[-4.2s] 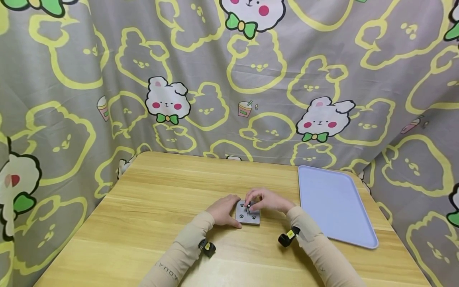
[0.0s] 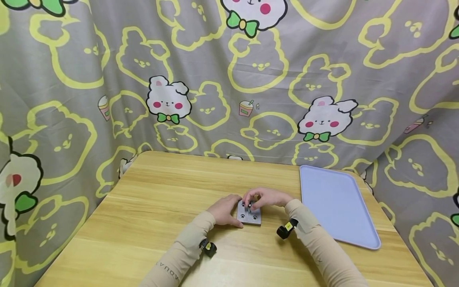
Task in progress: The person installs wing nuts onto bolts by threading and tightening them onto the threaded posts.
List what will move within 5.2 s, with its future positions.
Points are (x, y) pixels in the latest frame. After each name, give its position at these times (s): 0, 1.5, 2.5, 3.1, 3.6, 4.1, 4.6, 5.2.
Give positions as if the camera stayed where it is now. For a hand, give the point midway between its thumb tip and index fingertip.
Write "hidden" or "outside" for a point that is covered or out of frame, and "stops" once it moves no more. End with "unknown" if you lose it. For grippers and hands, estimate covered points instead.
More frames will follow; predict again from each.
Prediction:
right hand: (249, 210) (249, 208) (252, 200) (249, 205) (248, 209) stops

